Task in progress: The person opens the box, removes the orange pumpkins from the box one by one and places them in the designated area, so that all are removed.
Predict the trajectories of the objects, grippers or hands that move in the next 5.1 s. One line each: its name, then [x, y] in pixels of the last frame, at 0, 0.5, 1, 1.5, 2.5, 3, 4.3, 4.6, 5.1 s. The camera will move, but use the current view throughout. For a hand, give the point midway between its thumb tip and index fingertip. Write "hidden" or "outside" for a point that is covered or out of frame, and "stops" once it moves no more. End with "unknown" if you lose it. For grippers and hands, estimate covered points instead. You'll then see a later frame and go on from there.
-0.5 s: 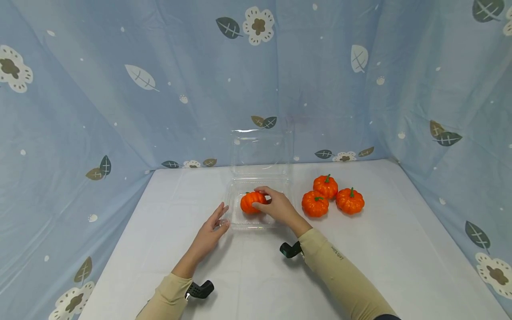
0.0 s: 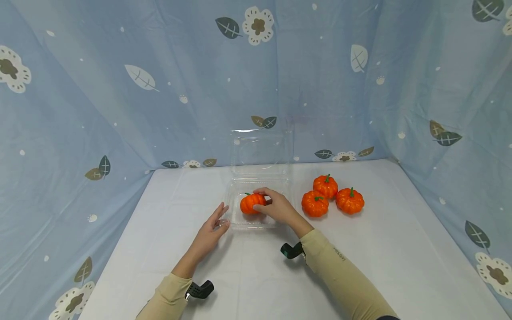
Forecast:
small orange pumpkin: [253, 204] [253, 205] [253, 204] [258, 201] [283, 197] [301, 197] [338, 210] stops
right hand: [251, 201] [251, 202] [253, 202] [259, 202] [286, 198] [306, 199] [345, 215] stops

